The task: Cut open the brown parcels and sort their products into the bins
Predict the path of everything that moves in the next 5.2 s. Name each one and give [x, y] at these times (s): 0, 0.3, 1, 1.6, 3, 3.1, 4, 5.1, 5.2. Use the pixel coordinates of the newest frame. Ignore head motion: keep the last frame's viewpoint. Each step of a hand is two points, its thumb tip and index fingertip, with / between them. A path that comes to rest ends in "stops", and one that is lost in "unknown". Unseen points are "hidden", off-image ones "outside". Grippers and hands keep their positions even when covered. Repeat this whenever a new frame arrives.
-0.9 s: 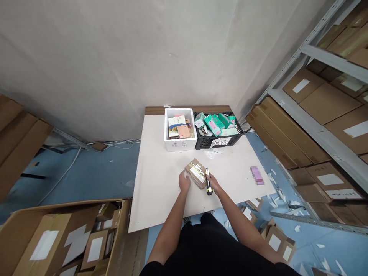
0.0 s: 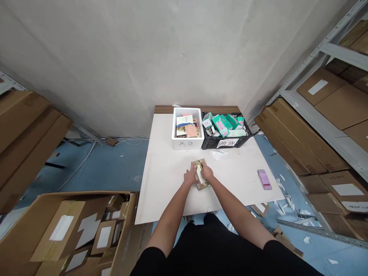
yellow and black utility knife: [201, 166] [203, 171] [209, 185] [219, 178] [219, 180] [218, 179] [218, 180] [216, 167] [219, 172]
left hand: [201, 184]/[198, 167] [201, 184]/[197, 167] [201, 183]/[197, 166] [204, 183]/[197, 169] [202, 180]/[201, 172] [202, 180]/[202, 172] [203, 181]/[202, 173] [197, 186]/[199, 181] [195, 180]/[199, 174]

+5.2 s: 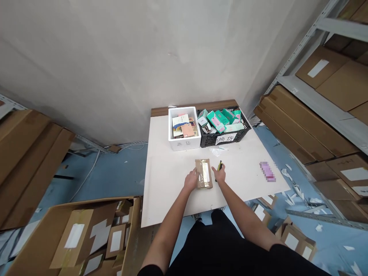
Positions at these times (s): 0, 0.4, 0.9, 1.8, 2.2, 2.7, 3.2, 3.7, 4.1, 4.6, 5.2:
small brown cardboard parcel: [204, 173] [203, 171] [207, 173] [207, 172] [207, 172] [207, 173] [211, 172] stops
yellow and black utility knife: [220, 169] [223, 172] [225, 173] [224, 171] [224, 168] [224, 175] [235, 189] [237, 170] stops
left hand: [196, 180]/[199, 173] [201, 179]/[201, 170] [212, 179]/[209, 170] [212, 179]/[209, 170] [212, 179]/[209, 170] [212, 179]/[209, 170] [209, 173]/[206, 167] [207, 172]/[202, 164] [211, 174]/[203, 169] [206, 171]/[204, 174] [204, 174]/[199, 166]
right hand: [211, 168]/[220, 164] [213, 172]/[225, 167] [224, 170]/[223, 168] [225, 178]/[225, 177] [224, 170]/[225, 172] [224, 178]/[225, 178] [233, 187]/[235, 184] [236, 173]/[237, 168] [217, 184]/[215, 172] [217, 173]/[214, 167] [223, 173]/[223, 163]

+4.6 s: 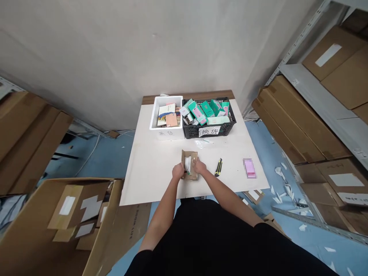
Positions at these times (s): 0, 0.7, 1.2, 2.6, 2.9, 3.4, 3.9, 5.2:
small brown cardboard parcel: [189, 165] [190, 165] [191, 166] [190, 168] [189, 166] [188, 162] [167, 163] [161, 165]
green and pink product box: hidden hidden [188, 173] [188, 173] [183, 169] [186, 166] [197, 160] [195, 162]
left hand: [183, 163]/[182, 166] [181, 166]/[177, 157] unknown
right hand: [193, 166]/[193, 160] [200, 166]/[203, 157] [200, 168]/[199, 164] [193, 164]/[190, 158] [188, 167]/[189, 159] [194, 164]/[191, 154] [199, 159]/[198, 152] [196, 163]/[195, 156]

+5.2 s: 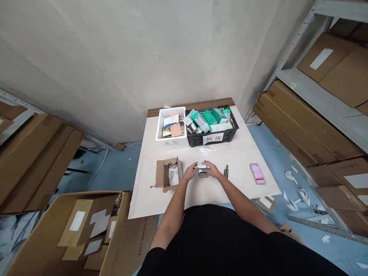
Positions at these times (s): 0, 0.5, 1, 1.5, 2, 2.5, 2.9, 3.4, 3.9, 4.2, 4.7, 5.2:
green and pink product box: [202, 169] [203, 168] [203, 171] [201, 171] [203, 171] [203, 179] stops
light blue bottle: hidden hidden [202, 169] [201, 169] [206, 149] [201, 155] [202, 153] [199, 152] [199, 154] [199, 153] [200, 152] [198, 155]
left hand: [199, 169]/[198, 162] [201, 171]/[201, 161] [202, 176]/[201, 162] [202, 176]/[201, 165] [204, 176]/[199, 162] [208, 154]/[195, 134] [206, 149]/[187, 127] [204, 148]/[189, 129] [204, 148]/[184, 128] [204, 148]/[184, 127] [205, 149]/[185, 127] [201, 148]/[184, 129]
right hand: [203, 171]/[201, 164] [206, 161]/[205, 161] [207, 167]/[204, 164] [200, 174]/[202, 168] [204, 142]/[207, 135] [202, 145]/[206, 131] [197, 166]/[205, 141] [197, 169]/[208, 143] [198, 166]/[207, 142] [198, 164]/[210, 141] [197, 167]/[211, 142] [197, 168]/[210, 143]

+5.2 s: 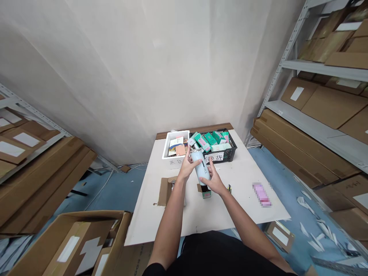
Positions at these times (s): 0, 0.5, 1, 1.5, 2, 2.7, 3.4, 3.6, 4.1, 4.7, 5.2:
green and pink product box: [205, 191] [205, 191] [205, 192] [206, 184] [201, 189] [201, 189] [202, 189] [202, 190] [204, 172] [213, 139] [204, 141]
light blue bottle: [201, 167] [199, 171] [201, 179] hidden hidden hidden hidden hidden hidden hidden hidden
left hand: [203, 159]/[189, 145] [196, 160]/[196, 156] [201, 172]/[199, 170] [210, 185]/[208, 184] unknown
right hand: [199, 178]/[211, 157] [210, 176]/[212, 171] [210, 184]/[209, 189] [209, 181]/[208, 189] [204, 189]/[204, 186] [206, 193]/[204, 188] [207, 192]/[205, 189] [207, 193]/[206, 186] [207, 171]/[207, 166] [216, 133]/[217, 128] [197, 163]/[196, 156]

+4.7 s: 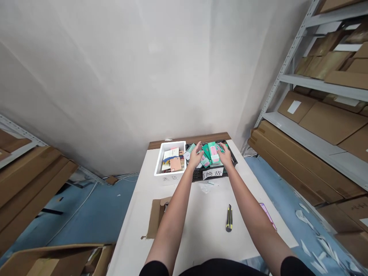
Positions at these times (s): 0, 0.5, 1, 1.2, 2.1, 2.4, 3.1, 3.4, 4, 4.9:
small brown cardboard parcel: [160, 215] [160, 215] [168, 221] [170, 219] [253, 220] outside hidden hidden hidden hidden
green and pink product box: [213, 153] [203, 156] [203, 156] [203, 156] [203, 156] [203, 156] [203, 156] [203, 156] [203, 156] hidden
left hand: [203, 150]/[200, 141] [185, 185]/[185, 178] [168, 240]/[168, 234] [169, 248]/[169, 235] [238, 241]/[239, 240] outside outside [244, 265]/[250, 251] outside outside
right hand: [217, 149]/[218, 143] [196, 184]/[195, 175] [172, 235]/[169, 231] [179, 242]/[175, 234] [259, 257]/[256, 252] outside outside [269, 256]/[265, 239] outside outside

